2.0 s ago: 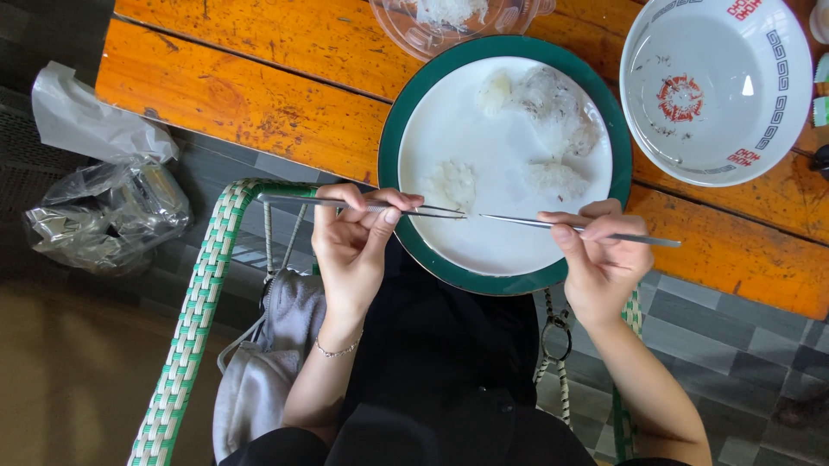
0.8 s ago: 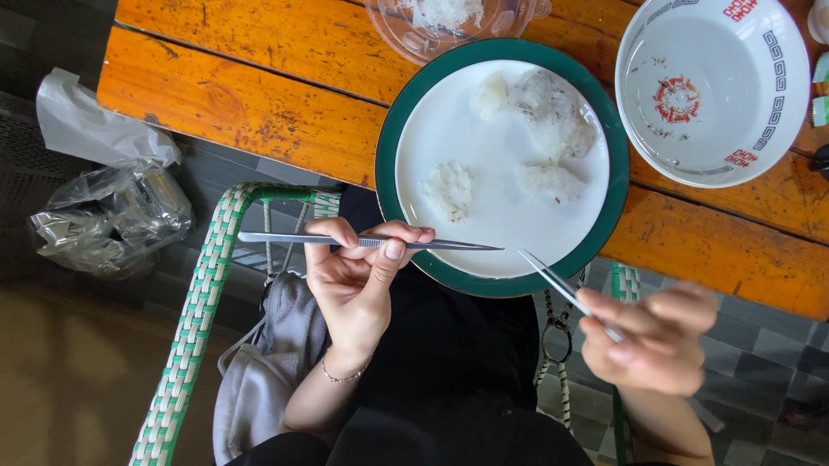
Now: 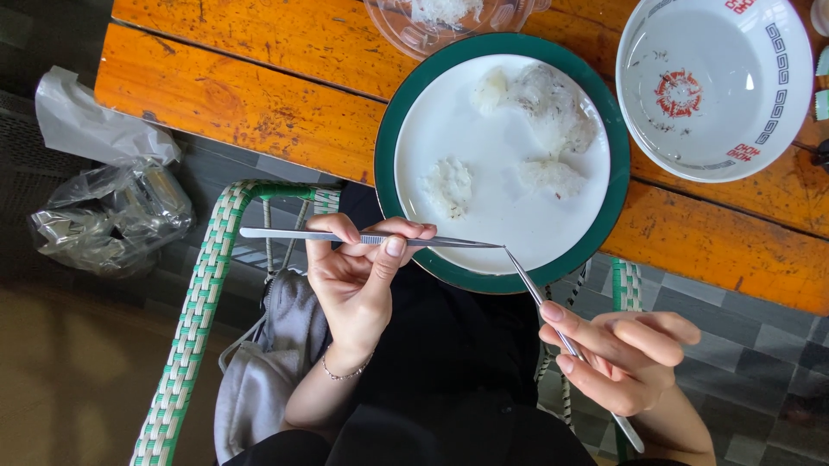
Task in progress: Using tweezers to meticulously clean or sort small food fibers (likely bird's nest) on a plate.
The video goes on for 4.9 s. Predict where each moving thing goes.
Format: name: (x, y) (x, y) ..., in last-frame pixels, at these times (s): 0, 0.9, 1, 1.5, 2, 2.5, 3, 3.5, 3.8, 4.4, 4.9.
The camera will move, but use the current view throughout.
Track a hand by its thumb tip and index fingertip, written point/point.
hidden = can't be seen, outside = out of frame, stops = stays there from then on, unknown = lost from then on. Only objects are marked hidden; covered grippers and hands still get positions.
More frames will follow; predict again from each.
metal tweezers: (370, 238) (383, 259) stops
metal tweezers: (571, 347) (654, 291) stops
left hand: (394, 241)/(357, 247) (402, 267)/(362, 268) stops
right hand: (545, 336)/(573, 356) (640, 286)/(679, 302) (642, 284)/(677, 303) (645, 286)/(678, 303) (646, 288)/(682, 299) (643, 287)/(681, 302) (648, 287)/(682, 301) (643, 287)/(678, 304) stops

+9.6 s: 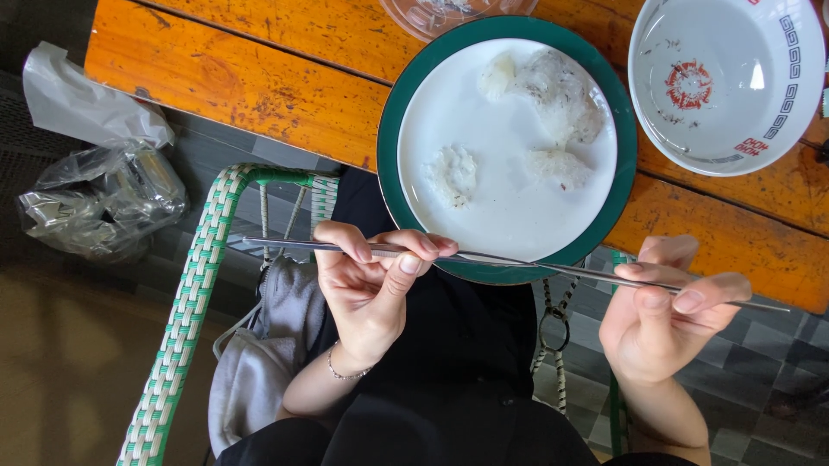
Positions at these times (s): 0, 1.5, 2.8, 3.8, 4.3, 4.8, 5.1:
metal tweezers: (391, 250) (386, 249) (386, 248) (327, 168) hidden hidden hidden
metal tweezers: (662, 286) (671, 288) (670, 288) (812, 166) (807, 181) (802, 183) (799, 183)
left hand: (413, 260)/(367, 258) (410, 258)/(364, 258) (408, 255)/(365, 257) (355, 164)/(316, 169) outside outside outside
right hand: (650, 286)/(684, 300) (662, 288)/(690, 302) (662, 285)/(692, 299) (804, 152)/(825, 162) (792, 165)/(811, 176) (784, 165)/(799, 179) (782, 165)/(795, 180)

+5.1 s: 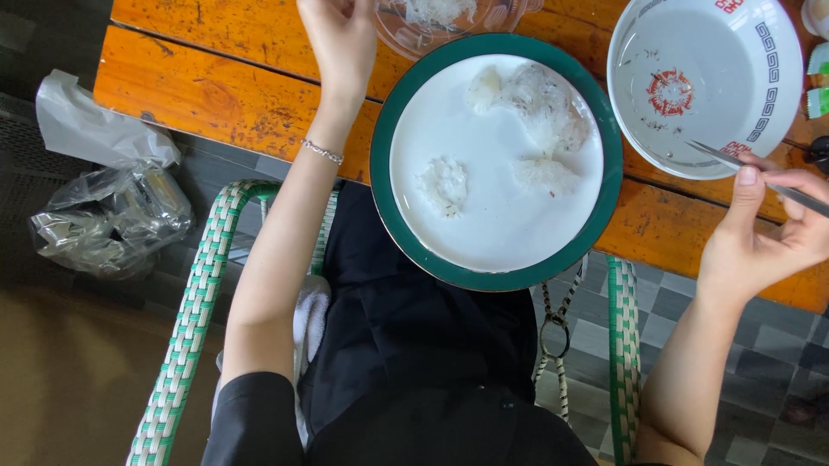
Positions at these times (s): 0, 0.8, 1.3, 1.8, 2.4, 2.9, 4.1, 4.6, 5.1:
metal tweezers: hidden (341, 4) (345, 165) (350, 208) (348, 212) (361, 218) (379, 232) (377, 236) (383, 238)
metal tweezers: (769, 181) (766, 188) (612, 237) (508, 247) (507, 248) (548, 224) (601, 241) (631, 275) (628, 306)
small bit of bird's nest fiber: hidden hidden hidden (444, 217) (443, 210) (458, 215) (494, 226) (501, 235) (508, 238)
left hand: outside outside (371, 173)/(360, 169) (372, 212)/(360, 214) (369, 211)/(356, 217) (385, 216)/(372, 225) (398, 237)/(379, 242) (392, 238)/(368, 248) (393, 240)/(366, 250)
right hand: (752, 165)/(766, 179) (749, 171)/(765, 188) (580, 228)/(595, 234) (482, 243)/(489, 255) (482, 243)/(486, 257) (520, 221)/(538, 232) (579, 236)/(606, 246) (607, 267)/(639, 277) (600, 297)/(638, 314)

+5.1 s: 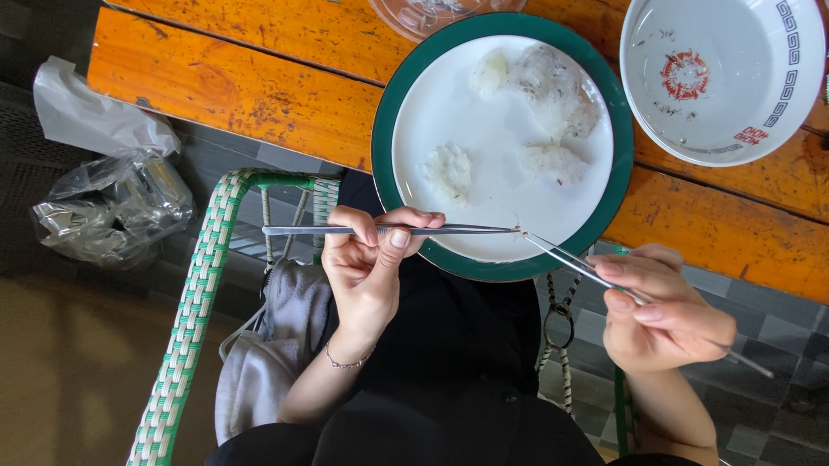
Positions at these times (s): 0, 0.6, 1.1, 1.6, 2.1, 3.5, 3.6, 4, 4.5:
metal tweezers: (389, 230) (388, 231) (389, 232) (389, 235) (389, 235) (506, 345) stops
metal tweezers: (644, 302) (655, 286) (655, 276) (655, 283) (653, 287) (699, 305) (700, 301) (697, 318) (693, 317)
small bit of bird's nest fiber: (519, 230) (520, 232) (520, 235) (521, 235) (521, 236) (560, 241) stops
left hand: (399, 232)/(372, 242) (399, 233)/(372, 244) (401, 235)/(373, 245) (401, 237)/(374, 248) (401, 237)/(376, 249) (512, 381)/(512, 376) stops
right hand: (615, 292)/(654, 310) (632, 277)/(668, 294) (634, 270)/(670, 283) (629, 274)/(665, 288) (630, 278)/(664, 295) (681, 301)/(714, 311) (682, 300)/(715, 307) (670, 308)/(711, 328) (666, 309)/(709, 326)

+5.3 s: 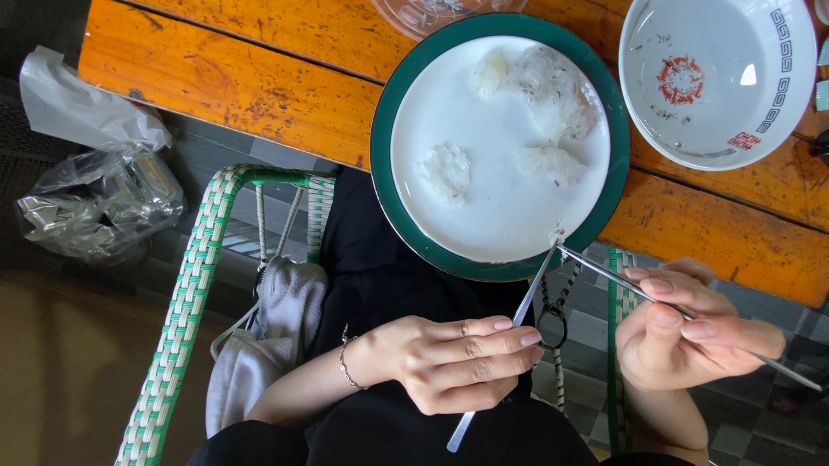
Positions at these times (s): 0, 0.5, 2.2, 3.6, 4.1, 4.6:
metal tweezers: (505, 346) (503, 344) (478, 325) (450, 284) (433, 256) (452, 283)
metal tweezers: (686, 316) (685, 314) (810, 169) hidden hidden hidden
small bit of bird's nest fiber: (558, 236) (555, 231) (522, 197) (480, 153) (459, 163) (485, 160)
left hand: (512, 381)/(515, 377) (512, 375)/(513, 374) (505, 344)/(494, 354) (473, 315)/(480, 318) (455, 316)/(466, 314) (465, 317)/(481, 316)
right hand: (661, 306)/(704, 323) (662, 306)/(702, 326) (786, 150)/outside unknown

